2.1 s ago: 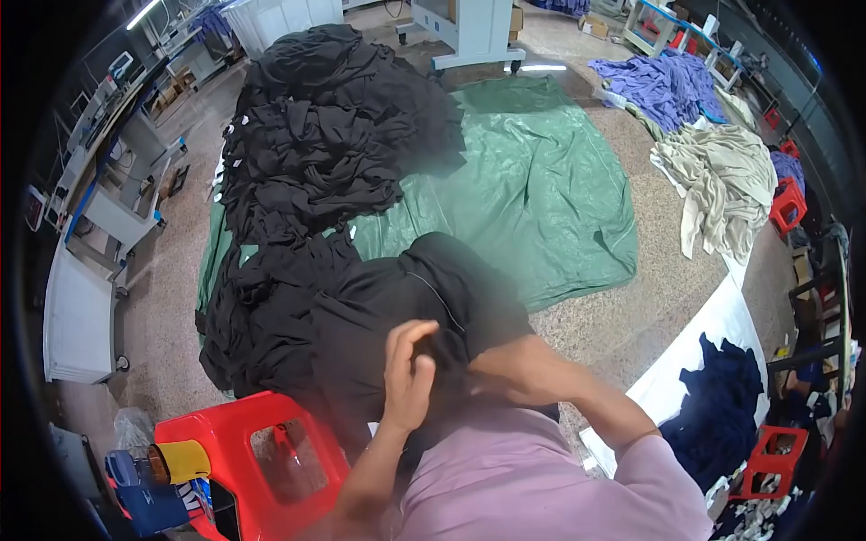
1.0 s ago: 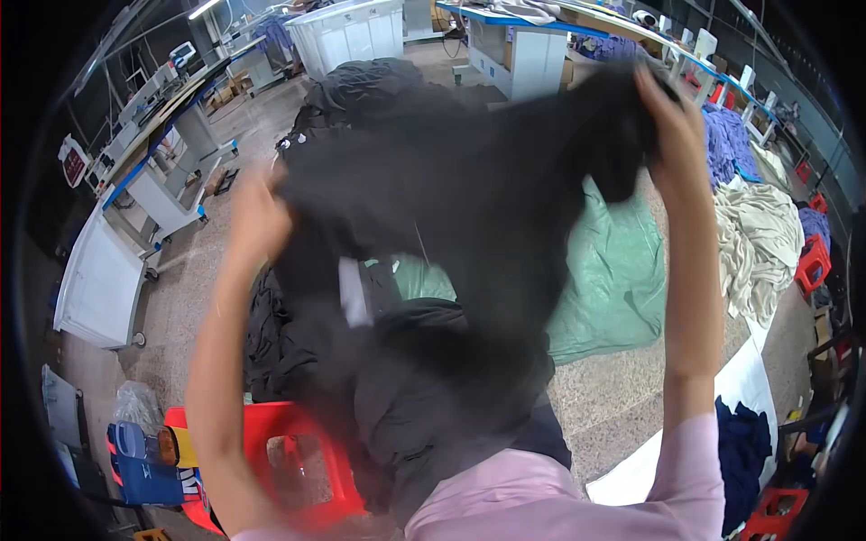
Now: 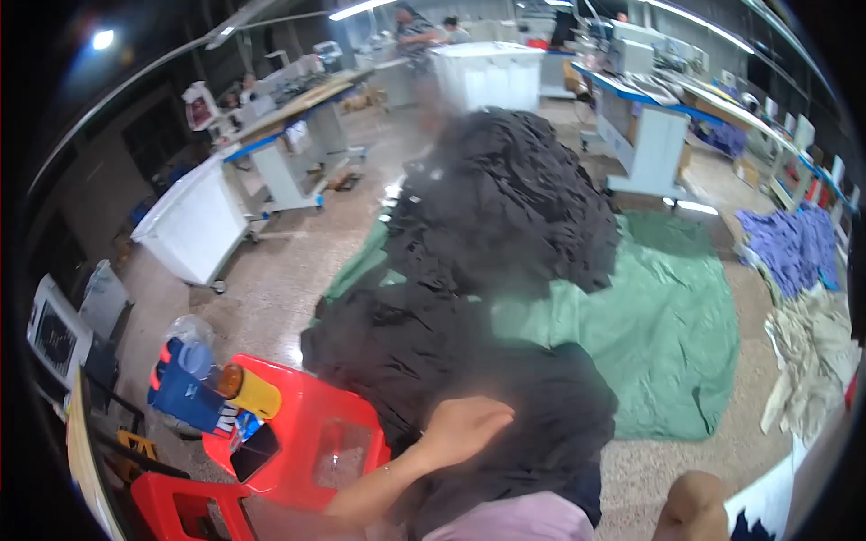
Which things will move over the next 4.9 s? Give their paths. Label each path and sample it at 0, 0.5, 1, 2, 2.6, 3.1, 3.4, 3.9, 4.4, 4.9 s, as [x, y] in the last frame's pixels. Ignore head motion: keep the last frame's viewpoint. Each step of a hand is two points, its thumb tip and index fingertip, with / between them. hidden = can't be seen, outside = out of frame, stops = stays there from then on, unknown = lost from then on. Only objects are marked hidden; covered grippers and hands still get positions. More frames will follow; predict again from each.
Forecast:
black button-up shirt: [528, 413] [523, 408] [537, 418] [528, 406] [542, 407] [554, 423] [518, 383] [514, 398] [527, 377] [510, 376]
left hand: [502, 418]/[504, 411] [491, 438]/[494, 437] [510, 473]/[511, 456] [476, 446]/[465, 422] [436, 388]/[439, 375] [214, 218]/[202, 189] [355, 188]/[350, 172] [540, 457]/[529, 442] [539, 414]/[525, 386] [462, 314]/[460, 298]
right hand: outside [599, 436]/[602, 411] [658, 397]/[663, 392] [611, 411]/[613, 387] [615, 448]/[610, 435] unknown

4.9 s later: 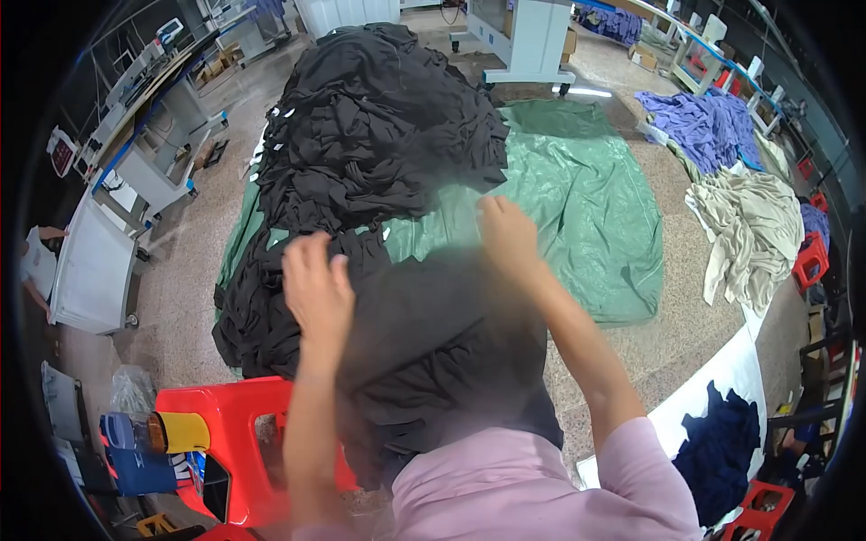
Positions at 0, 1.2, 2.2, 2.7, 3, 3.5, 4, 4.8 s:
black button-up shirt: [419, 318] [376, 348] [370, 351] [402, 306] [430, 306] [435, 313] [445, 330] [438, 310]
left hand: [342, 264]/[333, 248] [457, 311]/[448, 309] [459, 295]/[453, 292] [445, 337]/[444, 341] [448, 346]/[446, 340] [438, 353]/[440, 350] [437, 350]/[436, 356] [434, 326]/[437, 326]
right hand: [480, 220]/[484, 213] [488, 280]/[469, 268] [469, 329]/[468, 320] [462, 342]/[457, 330] [464, 347]/[459, 332] [459, 350]/[455, 343] [647, 391]/[663, 386] [475, 386]/[488, 329]

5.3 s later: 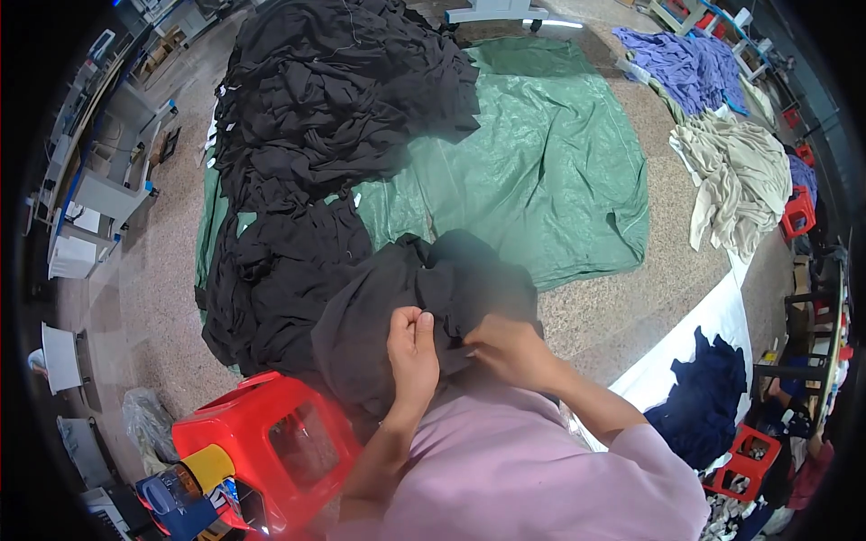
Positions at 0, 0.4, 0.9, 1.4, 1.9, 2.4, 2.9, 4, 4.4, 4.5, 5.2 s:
black button-up shirt: [426, 304] [424, 303] [418, 295] [414, 297] [411, 296] [412, 296] [414, 308] [425, 297] [426, 296] [427, 296] [425, 312]
left hand: [428, 312]/[429, 322] [442, 331]/[441, 333] [443, 334]/[445, 337] [449, 341]/[448, 342] [450, 345]/[447, 343] [449, 348]/[444, 344] [440, 337]/[440, 345] [437, 339]/[438, 344] [437, 344]/[437, 347] [435, 347]/[436, 351] [448, 367]/[437, 366]
right hand: [475, 353]/[472, 341] [465, 366]/[459, 352] [459, 346]/[454, 334] [464, 350]/[458, 336] [465, 355]/[460, 341] [461, 341]/[459, 338] [456, 351]/[456, 340] [460, 361]/[458, 350] [455, 356]/[453, 346] [453, 359]/[449, 348] [462, 363]/[459, 357]

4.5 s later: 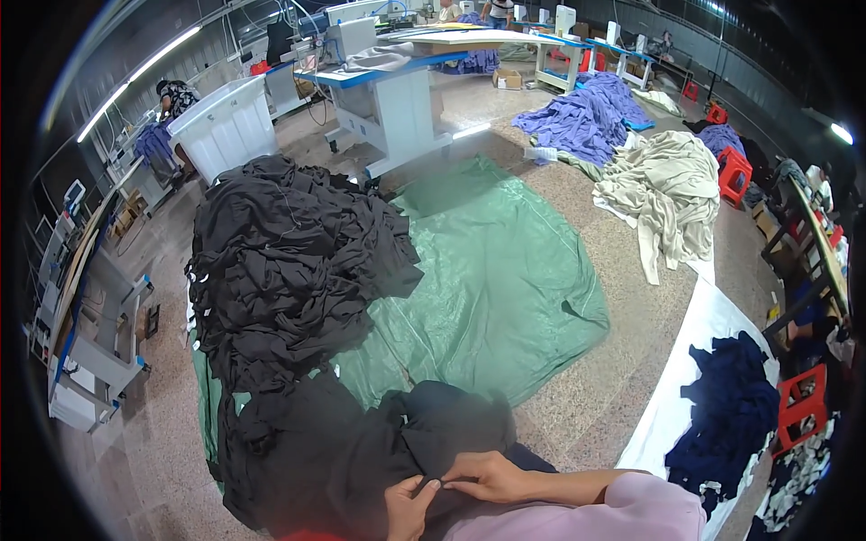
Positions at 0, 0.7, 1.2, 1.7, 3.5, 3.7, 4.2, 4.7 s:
black button-up shirt: [413, 444] [415, 457] [402, 460] [618, 479] hidden hidden hidden hidden
black button-up shirt: hidden hidden hidden [382, 481] [455, 411] [427, 391] [420, 455] [440, 447]
left hand: [435, 482]/[436, 484] [450, 494]/[440, 495] [445, 484]/[443, 482] outside/[469, 538] [418, 465]/[361, 428] [271, 436]/[266, 420] outside [405, 455]/[402, 452]
right hand: [450, 486]/[444, 479] [459, 487]/[456, 484] [455, 495]/[446, 465] [452, 464]/[422, 470] [493, 266]/[495, 259] [491, 195]/[493, 186] [568, 454]/[562, 449] [451, 385]/[459, 381]

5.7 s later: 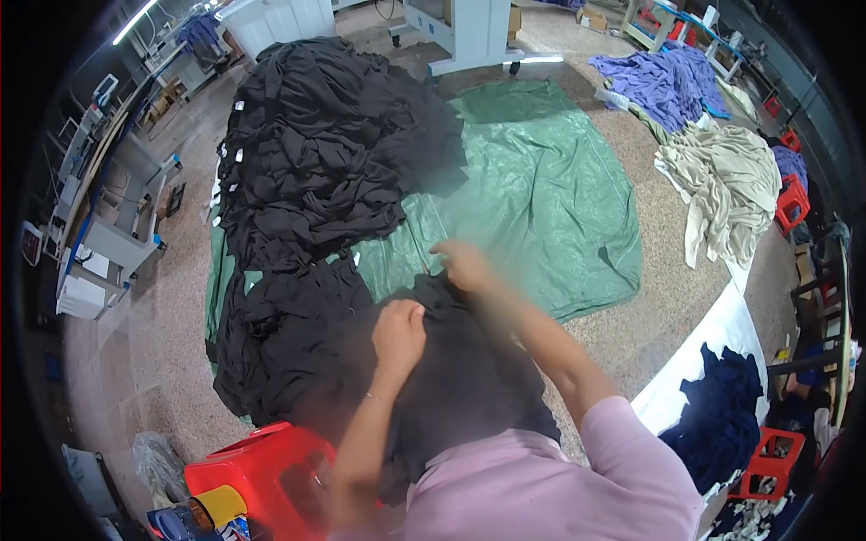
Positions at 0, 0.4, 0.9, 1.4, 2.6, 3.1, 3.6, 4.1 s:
black button-up shirt: [447, 365] [443, 357] [471, 370] [442, 383] [439, 379] [433, 370] [434, 371] [430, 385]
left hand: [417, 308]/[414, 308] [420, 311]/[411, 301] [468, 340]/[465, 336] [447, 346]/[449, 348] [442, 349]/[444, 353] [452, 369]/[448, 367] [454, 377]/[452, 376] [445, 350]/[454, 373]
right hand: [439, 265]/[433, 252] [443, 266]/[440, 260] [542, 243]/[544, 237] [459, 375]/[464, 361] [459, 379]/[458, 369] [467, 371]/[463, 361] [461, 366]/[460, 368] [451, 390]/[449, 382]

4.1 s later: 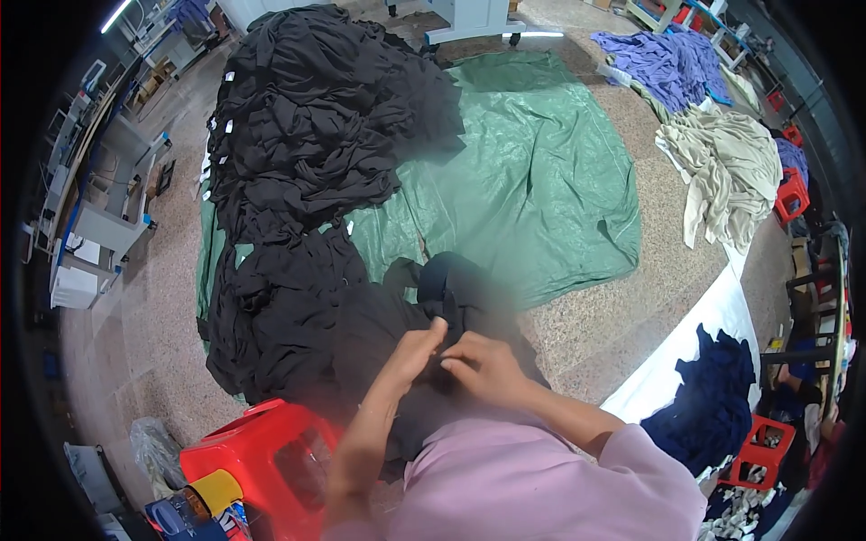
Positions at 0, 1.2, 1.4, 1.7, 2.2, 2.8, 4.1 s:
left hand: [442, 321]/[451, 345] [449, 335]/[453, 339] [451, 338]/[456, 342] [451, 342]/[455, 349] [453, 348]/[451, 350] [448, 355]/[446, 351] [427, 305]/[438, 323]
right hand: [449, 364]/[446, 354] [469, 346]/[469, 336] [469, 348]/[469, 338] [470, 351]/[468, 341] [470, 356]/[467, 346] [463, 344]/[462, 343] [455, 378]/[455, 367]

